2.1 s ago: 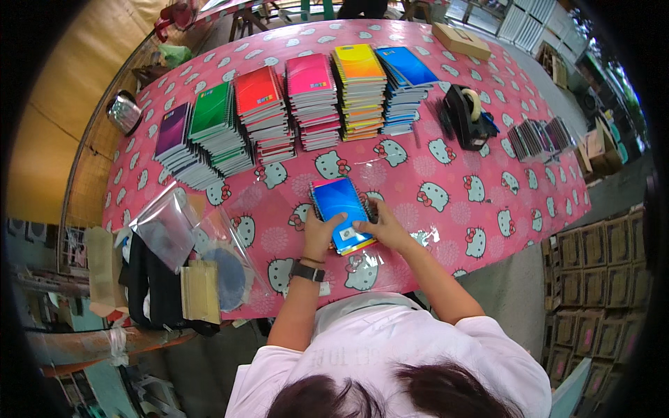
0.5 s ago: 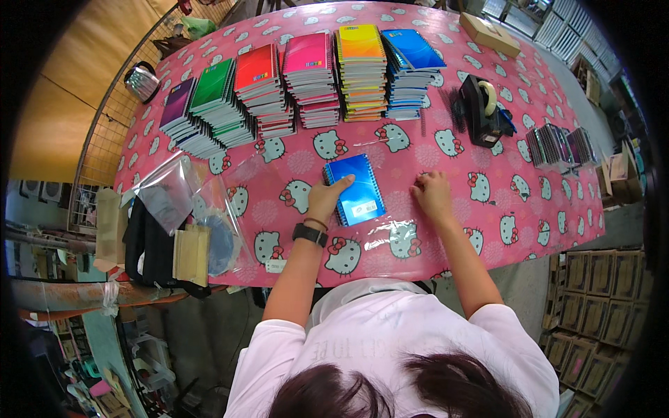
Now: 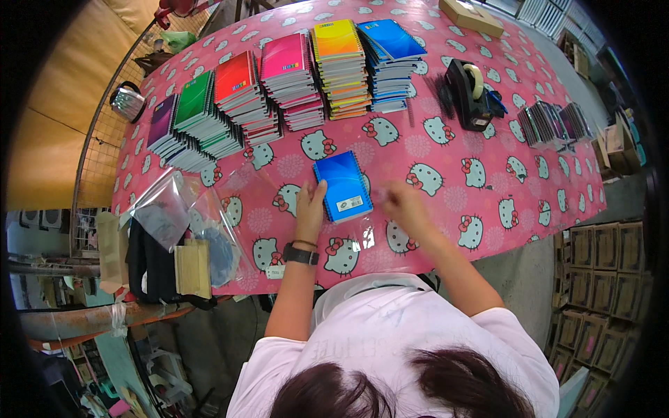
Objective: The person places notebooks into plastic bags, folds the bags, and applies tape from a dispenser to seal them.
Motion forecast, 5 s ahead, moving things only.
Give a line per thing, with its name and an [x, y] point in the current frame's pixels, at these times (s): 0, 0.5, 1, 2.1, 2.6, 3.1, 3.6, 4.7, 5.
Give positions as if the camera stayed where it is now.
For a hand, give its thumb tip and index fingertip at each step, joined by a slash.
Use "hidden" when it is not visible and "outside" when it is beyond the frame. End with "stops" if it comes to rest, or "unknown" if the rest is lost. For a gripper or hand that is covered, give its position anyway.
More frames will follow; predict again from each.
left hand: [330, 184]/[315, 181] [350, 192]/[319, 170] [300, 198]/[284, 187] [319, 179]/[313, 157] [331, 202]/[324, 175] [346, 203]/[340, 173] [353, 207]/[342, 171] [351, 205]/[341, 168] [353, 204]/[342, 164]
right hand: [385, 204]/[378, 188] [365, 197]/[357, 178] [360, 194]/[352, 169] [344, 176]/[349, 182] [367, 213]/[350, 171] [351, 222]/[346, 166] [402, 178]/[410, 135] [410, 134]/[409, 127] [361, 187]/[372, 167]

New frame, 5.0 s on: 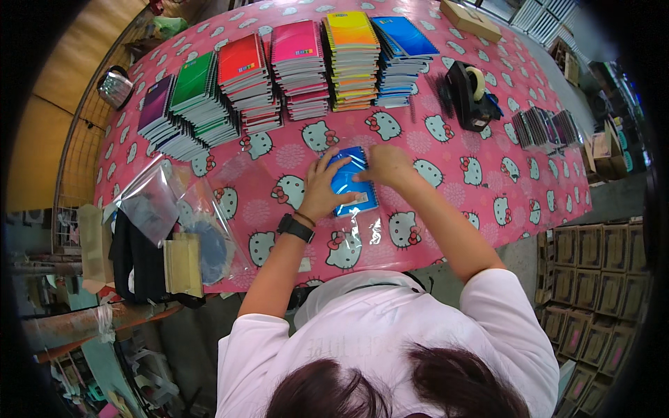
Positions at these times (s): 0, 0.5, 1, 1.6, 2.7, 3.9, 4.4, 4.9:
bundle of spiral notebooks with blue top cover: [351, 182] [352, 170] [354, 194] stops
clear plastic wrapping sheet: [353, 192] [350, 159] [354, 191] stops
left hand: [355, 198]/[345, 156] [358, 191]/[311, 144] [362, 222]/[329, 167] [328, 240]/[337, 204] [333, 237]/[360, 204] [334, 239]/[360, 207] [338, 213]/[329, 170] [320, 180]/[321, 162]
right hand: [364, 180]/[374, 160] [372, 197]/[385, 150] [365, 219]/[364, 172] [405, 225]/[370, 213] [379, 198]/[361, 182] [411, 141]/[411, 146] [387, 182]/[390, 169] [391, 196]/[385, 185]

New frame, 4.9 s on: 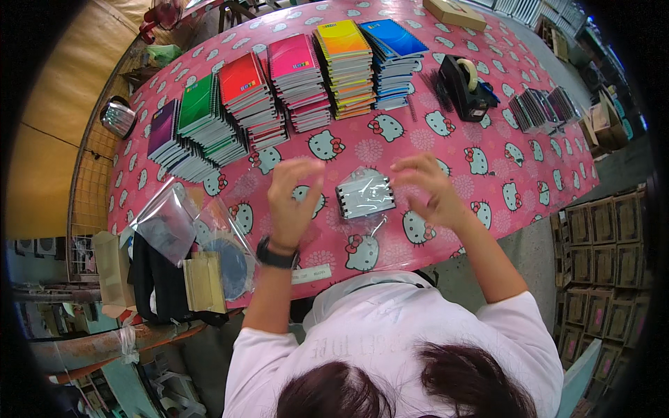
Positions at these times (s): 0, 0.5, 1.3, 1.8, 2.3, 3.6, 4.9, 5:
bundle of spiral notebooks with blue top cover: [365, 195] [364, 198] [362, 199] [367, 199] [363, 200] [367, 198] [374, 175] [369, 183]
clear plastic wrapping sheet: [365, 195] [364, 196] [362, 199] [369, 199] [365, 200] [367, 198] [374, 171] [369, 179]
left hand: [330, 186]/[329, 168] [360, 212]/[355, 193] [358, 218]/[362, 198] [357, 220]/[362, 206] [355, 221]/[360, 207] [358, 210]/[349, 170] [381, 202]/[350, 140] [374, 189]/[346, 137]
right hand: [400, 194]/[393, 183] [382, 215]/[379, 189] [377, 214]/[371, 199] [490, 100]/[489, 99] [482, 106]/[479, 112] [378, 211]/[370, 219] [389, 208]/[378, 166] [387, 200]/[379, 158]

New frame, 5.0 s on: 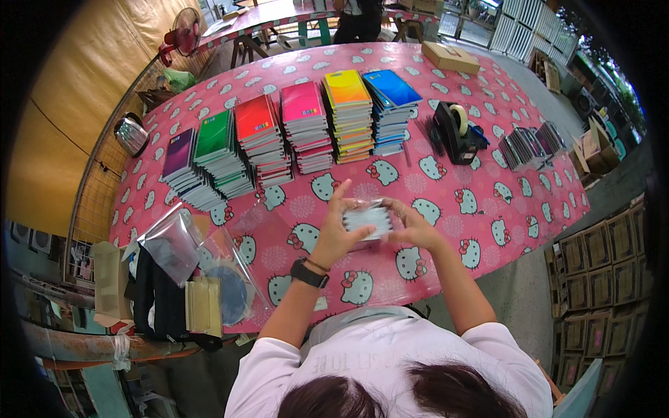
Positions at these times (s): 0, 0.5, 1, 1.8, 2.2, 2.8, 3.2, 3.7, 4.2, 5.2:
bundle of spiral notebooks with blue top cover: [367, 223] [363, 229] [364, 228] [363, 229] [361, 229] [365, 233] [362, 231] [365, 231] [367, 229] [360, 242]
clear plastic wrapping sheet: [367, 219] [364, 226] [364, 226] [363, 228] [361, 227] [362, 229] [360, 228] [363, 228] [366, 226] [360, 242]
left hand: [371, 228]/[349, 182] [313, 211]/[294, 180] [357, 245]/[361, 229] [328, 266]/[347, 235] [344, 265]/[370, 237] [358, 259]/[372, 238] [364, 261]/[370, 238] [367, 267]/[375, 235] [368, 261]/[366, 224] [358, 259]/[361, 237]
right hand: [383, 238]/[377, 201] [419, 195]/[418, 189] [411, 245]/[386, 231] [403, 259]/[368, 245] [394, 252]/[366, 242] [472, 142]/[474, 147] [470, 157]/[471, 162] [368, 219]/[378, 215] [397, 230]/[393, 215] [366, 261]/[365, 233]

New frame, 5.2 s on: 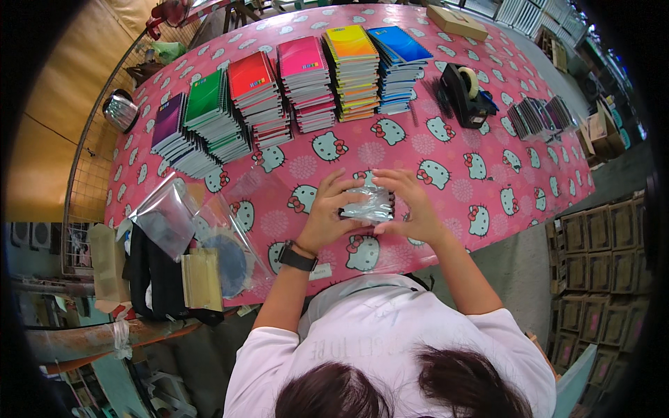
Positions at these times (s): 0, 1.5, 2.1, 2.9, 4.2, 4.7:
bundle of spiral notebooks with blue top cover: [367, 204] [367, 206] [366, 208] [365, 204] [560, 109] [549, 114]
clear plastic wrapping sheet: [367, 204] [367, 206] [366, 208] [365, 204] [560, 109] [549, 114]
left hand: [363, 222]/[367, 198] [359, 244]/[363, 215] [362, 246]/[366, 213] [370, 244]/[387, 200] [432, 189]/[420, 171] [312, 213]/[306, 212]
right hand: [374, 225]/[373, 194] [474, 100]/[478, 107] [404, 147]/[404, 155] [366, 192]/[378, 191] [550, 121]/[551, 109] [530, 122]/[528, 116]

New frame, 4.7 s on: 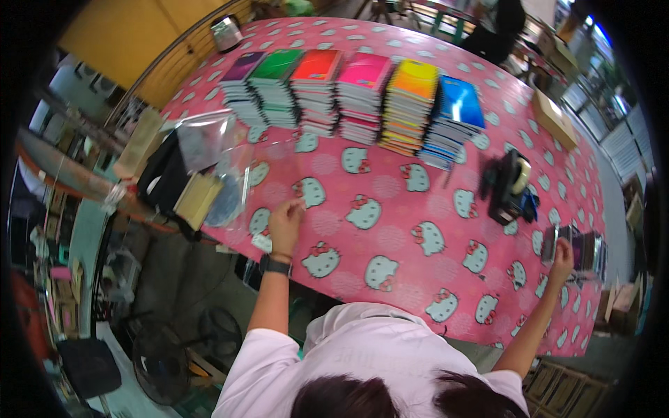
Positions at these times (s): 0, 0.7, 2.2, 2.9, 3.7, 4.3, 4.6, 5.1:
clear plastic wrapping sheet: hidden [286, 227] [261, 196] [340, 238] [330, 235] [299, 238] stops
pack of clear plastic sheets with white label: [256, 188] [281, 206] [280, 203] [270, 199] stops
purple spiral notebook: [243, 66] [243, 66] [243, 66] [243, 66] [243, 66] [248, 67] [247, 67] [213, 156]
left hand: [303, 207]/[300, 204] [295, 212]/[295, 210] [190, 163]/[194, 162] [333, 221]/[336, 207] [330, 236]/[333, 211] [267, 215]/[269, 204] [265, 208]/[266, 199] [198, 166]/[207, 153]
right hand: [559, 245]/[561, 238] [331, 236]/[327, 230] [290, 231]/[285, 211] [356, 234]/[366, 214] [355, 189]/[356, 174] [235, 92]/[230, 83] [229, 91]/[223, 88] [234, 148]/[237, 136]

